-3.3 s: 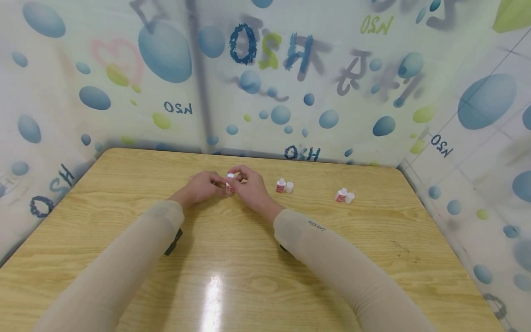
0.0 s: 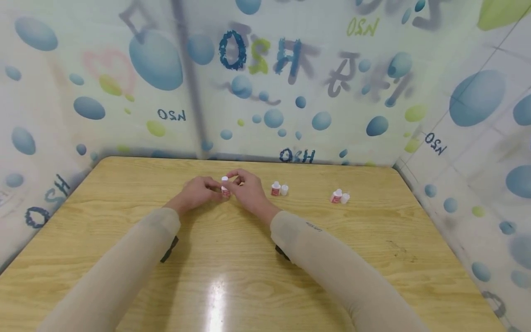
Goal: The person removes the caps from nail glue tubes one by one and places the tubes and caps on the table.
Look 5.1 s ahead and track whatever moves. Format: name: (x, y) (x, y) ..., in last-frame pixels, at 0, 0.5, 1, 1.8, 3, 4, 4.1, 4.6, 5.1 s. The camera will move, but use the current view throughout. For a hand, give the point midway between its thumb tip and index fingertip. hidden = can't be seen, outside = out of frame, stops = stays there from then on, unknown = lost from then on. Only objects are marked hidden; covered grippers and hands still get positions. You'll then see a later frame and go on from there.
white nail glue cap with brush: (225, 179) (225, 179) (225, 178) (225, 178) (227, 175) (231, 171) (233, 170) (234, 169) (229, 170)
right hand: (219, 180) (219, 179) (220, 179) (219, 178) (220, 174) (226, 170) (227, 170) (228, 168) (229, 165)

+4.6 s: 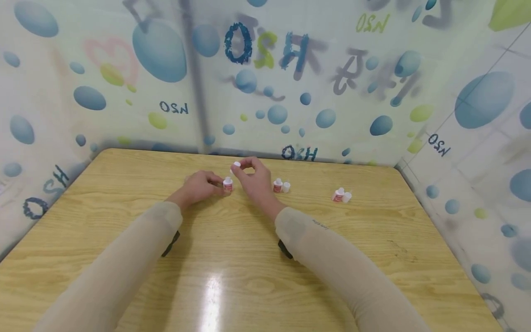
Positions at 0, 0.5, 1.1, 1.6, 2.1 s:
white nail glue cap with brush: (236, 165) (232, 166) (235, 171) (238, 174) (239, 181)
right hand: (231, 164) (232, 162) (231, 170) (233, 176) (234, 184)

